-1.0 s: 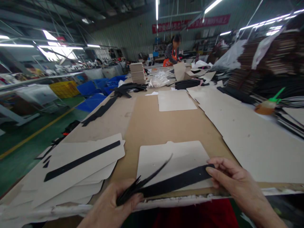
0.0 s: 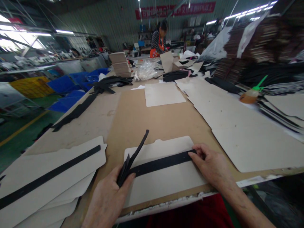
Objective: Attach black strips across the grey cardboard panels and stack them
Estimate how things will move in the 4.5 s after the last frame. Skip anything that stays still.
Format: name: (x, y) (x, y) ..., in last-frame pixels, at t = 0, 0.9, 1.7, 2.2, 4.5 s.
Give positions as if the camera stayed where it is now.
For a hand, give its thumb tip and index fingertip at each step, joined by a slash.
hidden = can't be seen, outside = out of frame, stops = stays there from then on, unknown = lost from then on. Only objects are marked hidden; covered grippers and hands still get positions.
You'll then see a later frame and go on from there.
bundle of black strips: (128, 165) (130, 176) (131, 161) (133, 162) (102, 96)
black strip: (162, 163) (165, 164) (165, 163) (165, 163) (82, 152)
left hand: (131, 171)/(129, 166) (127, 181)/(128, 187) (130, 171)/(130, 167) (129, 173)/(131, 167) (107, 105)/(109, 108)
right hand: (191, 153)/(192, 150) (190, 156)/(192, 156) (191, 157)/(194, 156) (190, 156)/(191, 157) (174, 108)/(171, 106)

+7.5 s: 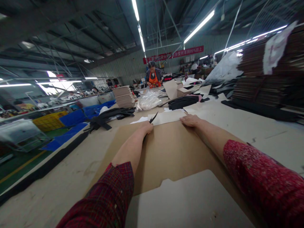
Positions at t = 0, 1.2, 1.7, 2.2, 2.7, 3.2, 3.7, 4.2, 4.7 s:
bundle of black strips: (152, 120) hidden (122, 174) (95, 220) hidden hidden hidden hidden hidden
grey cardboard panel: (169, 117) (166, 126) (165, 136) (163, 161) (166, 179) stops
right hand: (180, 123)/(182, 121) (181, 125)/(182, 123) (185, 138)/(186, 139) (198, 166)/(194, 159) unknown

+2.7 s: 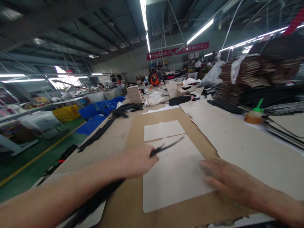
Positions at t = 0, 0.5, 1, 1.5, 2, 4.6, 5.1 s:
bundle of black strips: (153, 153) (155, 197) (147, 227) outside outside hidden hidden
grey cardboard panel: (176, 184) (177, 179) (181, 197) (177, 199) stops
black strip: hidden hidden hidden hidden (185, 227) outside outside
left hand: (155, 160)/(153, 165) (146, 215)/(150, 193) (143, 221)/outside outside (163, 227)/outside unknown
right hand: (205, 177)/(198, 163) (213, 195)/(205, 185) outside (184, 217)/(175, 204) outside (220, 206)/(212, 207) (213, 198)/(208, 198)

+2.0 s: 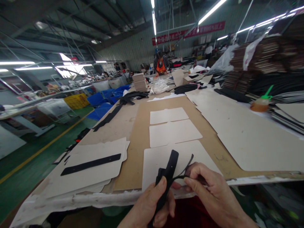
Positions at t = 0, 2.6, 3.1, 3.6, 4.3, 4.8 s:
bundle of black strips: (166, 181) hidden hidden hidden (145, 164) (146, 164)
black strip: (183, 175) (205, 181) (190, 183) (172, 169) (175, 159) (175, 160)
right hand: (187, 177)/(193, 187) (211, 163)/(205, 167) (207, 160)/(203, 163) (201, 153)/(203, 153) (199, 150)/(201, 150) (199, 152)/(200, 151)

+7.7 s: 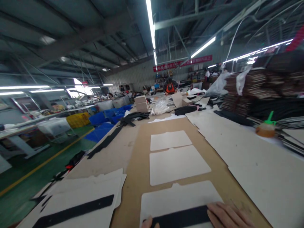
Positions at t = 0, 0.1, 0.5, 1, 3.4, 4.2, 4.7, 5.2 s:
bundle of black strips: hidden hidden hidden (157, 118) hidden outside outside (135, 218)
grey cardboard panel: hidden hidden hidden (164, 112) (167, 123) stops
grey cardboard panel: (178, 164) (178, 164) (178, 164) (178, 164) (178, 198) (181, 206) stops
black strip: hidden hidden hidden hidden hidden outside outside (177, 204)

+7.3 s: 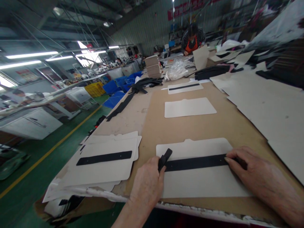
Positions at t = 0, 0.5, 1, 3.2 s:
bundle of black strips: (163, 160) (163, 158) (164, 157) (171, 90)
grey cardboard panel: (199, 168) (199, 168) (199, 168) (187, 84)
black strip: (197, 163) (197, 161) (197, 162) (187, 83)
left hand: (161, 167)/(161, 166) (162, 165)/(161, 163) (162, 165)/(161, 164) (160, 94)/(167, 94)
right hand: (227, 159)/(228, 159) (228, 160)/(229, 161) (228, 159)/(228, 160) (213, 83)/(203, 86)

